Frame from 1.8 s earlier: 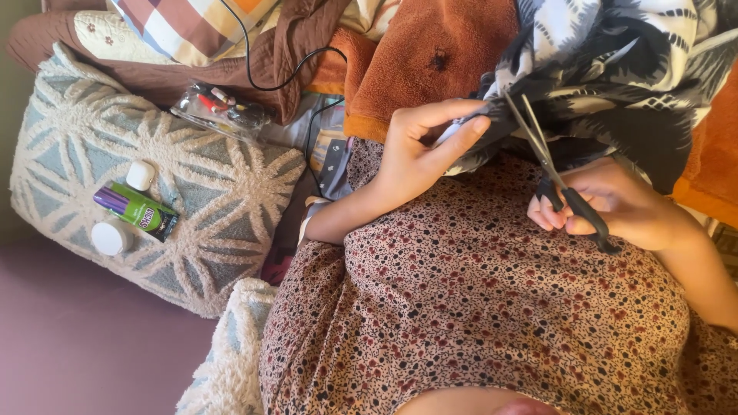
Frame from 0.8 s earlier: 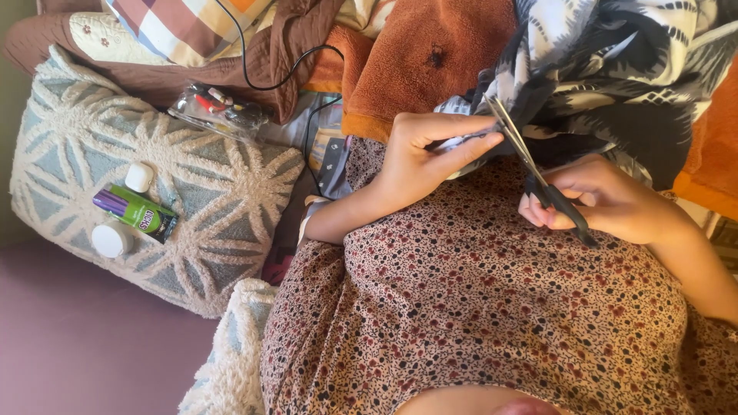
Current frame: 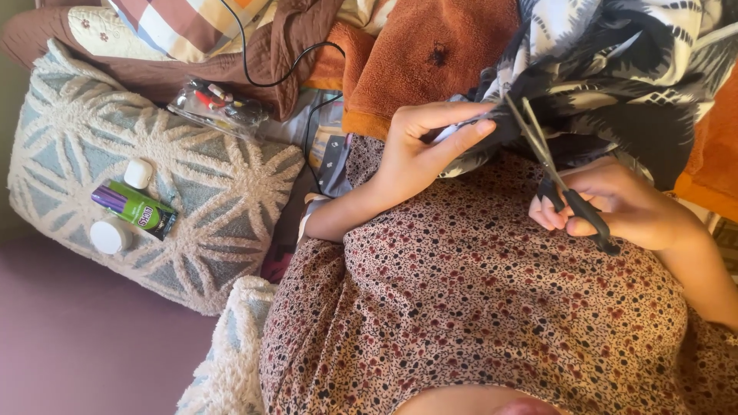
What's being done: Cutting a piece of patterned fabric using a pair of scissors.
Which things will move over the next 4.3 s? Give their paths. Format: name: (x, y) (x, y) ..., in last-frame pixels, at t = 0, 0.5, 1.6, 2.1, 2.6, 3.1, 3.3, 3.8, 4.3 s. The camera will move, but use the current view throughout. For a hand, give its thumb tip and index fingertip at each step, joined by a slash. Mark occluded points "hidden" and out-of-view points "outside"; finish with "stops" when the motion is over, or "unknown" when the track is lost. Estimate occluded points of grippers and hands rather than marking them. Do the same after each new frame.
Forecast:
black-handled scissors: (559, 184) (560, 191) (637, 91) hidden hidden hidden hidden hidden hidden
black and white patterned fabric: (600, 83) (603, 84) (571, 84) (573, 102) (551, 95) (608, 52) (608, 46) (589, 43) (608, 50)
left hand: (487, 132)/(497, 106) (478, 127)/(486, 100) (497, 152)/(508, 141) (515, 183)/(532, 179) (486, 134)/(504, 109) (490, 125)/(508, 106) (492, 128)/(507, 105) (484, 121)/(497, 100) (488, 128)/(502, 106)
right hand: (562, 232)/(566, 236) (559, 237)/(568, 239) (602, 123)/(600, 110) unknown

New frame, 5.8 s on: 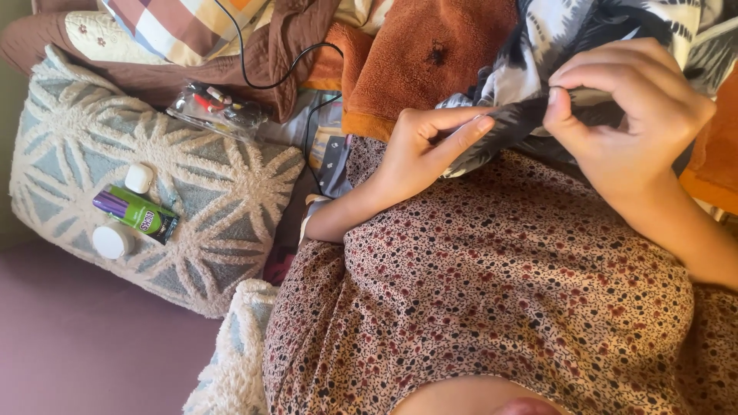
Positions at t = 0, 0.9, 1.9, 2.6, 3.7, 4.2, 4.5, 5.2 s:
black and white patterned fabric: (559, 52) (605, 55) (574, 52) (589, 58) (592, 62) (590, 65) stops
left hand: (486, 128)/(498, 109) (509, 199)/(523, 192) (472, 115)/(501, 107) (493, 139)/(497, 127) (491, 139)/(498, 126) (492, 137)/(493, 134) (493, 141)/(489, 142) (491, 143)/(494, 135)
right hand: (549, 81)/(553, 81) (443, 31)/(442, 26) (519, 129)/(499, 109) (533, 139)/(517, 102) (505, 126)/(506, 123) (505, 123)/(511, 124) (502, 128)/(509, 131) (538, 116)/(544, 123)

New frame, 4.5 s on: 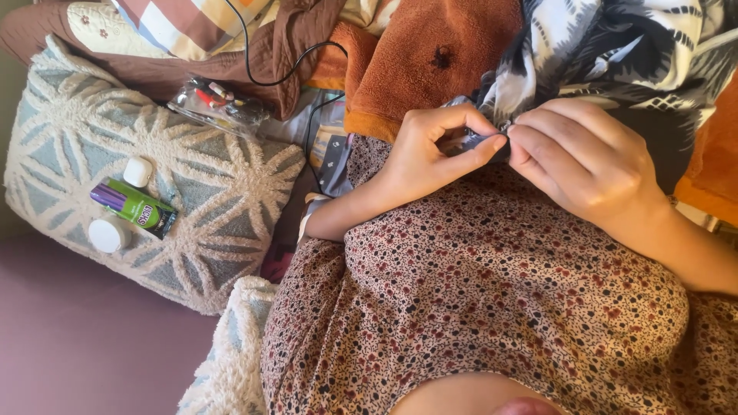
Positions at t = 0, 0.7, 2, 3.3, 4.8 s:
black and white patterned fabric: (597, 71) (597, 68) (601, 61) (600, 66) (576, 65)
left hand: (501, 143)/(497, 144) (499, 145)/(502, 137) (494, 137)/(505, 127) (511, 202)/(517, 198) (498, 151)/(502, 137)
right hand: (511, 129)/(518, 133) (547, 118)/(552, 126) (552, 110)/(553, 109) (452, 45)/(446, 42) (528, 138)/(521, 125)

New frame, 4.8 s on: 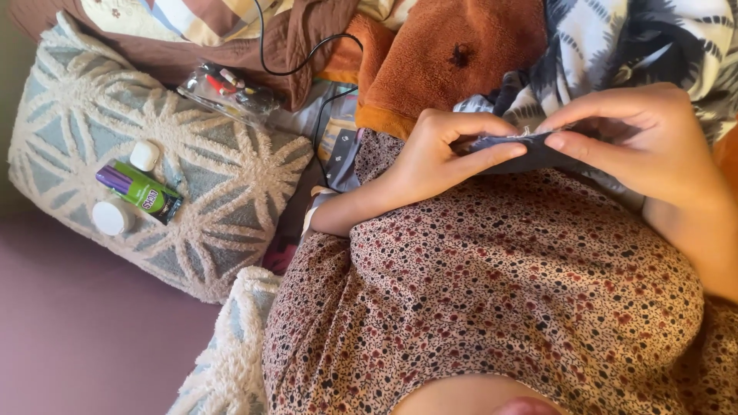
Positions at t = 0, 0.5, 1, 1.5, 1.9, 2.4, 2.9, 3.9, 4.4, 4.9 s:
black and white patterned fabric: (605, 69) (607, 71) (611, 68) (613, 66) (614, 69) (613, 71) (618, 77) (623, 84) (629, 87) (633, 83)
left hand: (519, 153)/(523, 140) (519, 152)/(520, 135) (519, 149)/(523, 129) (512, 141)/(518, 130) (511, 140)/(510, 141) (511, 153)/(502, 154) (511, 159)/(500, 159) (515, 165)/(501, 164) (521, 164)/(499, 162) (515, 164)/(500, 162)
right hand: (549, 142)/(543, 128) (534, 163)/(532, 137) (532, 136)/(537, 128) (531, 133)/(537, 136) (530, 134)/(538, 145) (527, 152)/(533, 164) (527, 147)/(536, 140) (532, 142)/(536, 147) (544, 128)/(543, 140) (542, 154)/(547, 133)

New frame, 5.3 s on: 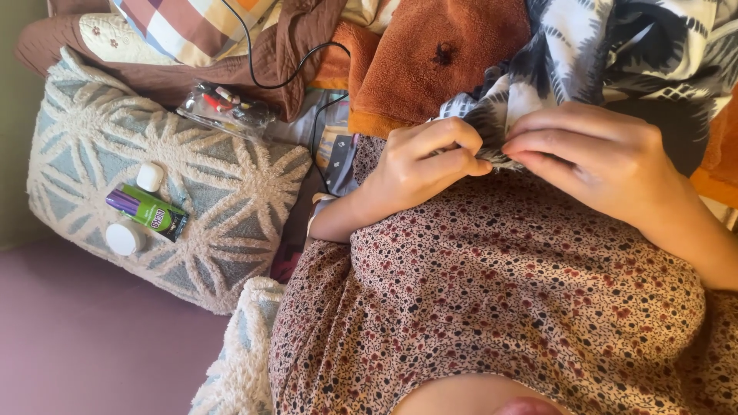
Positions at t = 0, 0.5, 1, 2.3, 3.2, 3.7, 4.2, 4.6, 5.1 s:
black and white patterned fabric: (597, 78) (591, 64) (600, 60) (619, 56) (604, 69) (625, 69) (605, 66) (595, 68) (589, 69)
left hand: (492, 163)/(467, 165) (490, 168)/(494, 156) (502, 208)/(505, 200) (496, 157)/(495, 148) (462, 132)/(458, 139) (462, 129)/(467, 143) (498, 149)/(502, 137) (472, 125)/(477, 125) (473, 132)/(478, 135)
right hand: (511, 155)/(509, 148) (534, 113)/(537, 110) (444, 47)/(442, 45) (531, 155)/(527, 139) (592, 150)/(566, 111) (578, 133)/(573, 112) (586, 119)/(593, 93) (577, 119)/(582, 94) (586, 118)/(580, 101)

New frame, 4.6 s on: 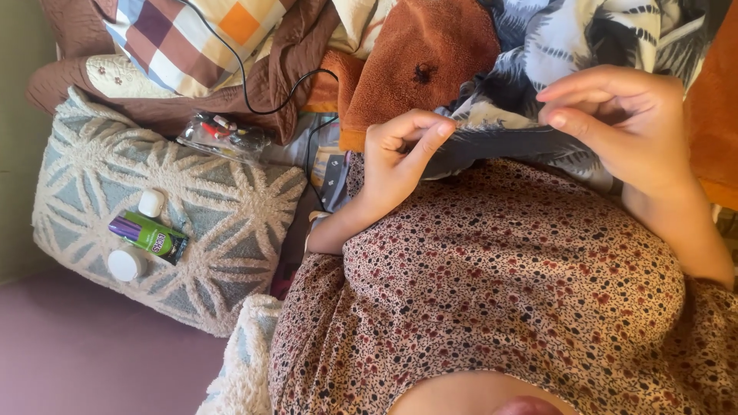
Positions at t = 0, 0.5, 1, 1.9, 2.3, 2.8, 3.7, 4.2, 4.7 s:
black and white patterned fabric: (553, 69) (548, 71) (565, 74) (581, 81) (574, 85) (566, 89) (561, 88) (566, 98) (605, 50)
left hand: (448, 128)/(454, 129) (449, 134)/(454, 137) (434, 123)/(436, 136) (434, 139)/(442, 169) (457, 162)/(460, 157) (456, 174)/(440, 181) (460, 165)/(469, 156) (488, 159)/(498, 156) (468, 126)/(481, 134)
right hand: (545, 117)/(547, 94) (553, 115)/(546, 101) (584, 142)/(558, 110) (591, 155)/(603, 157) (591, 174)/(602, 171) (600, 166)/(601, 171) (604, 148)/(606, 160) (545, 22)/(527, 39) unknown

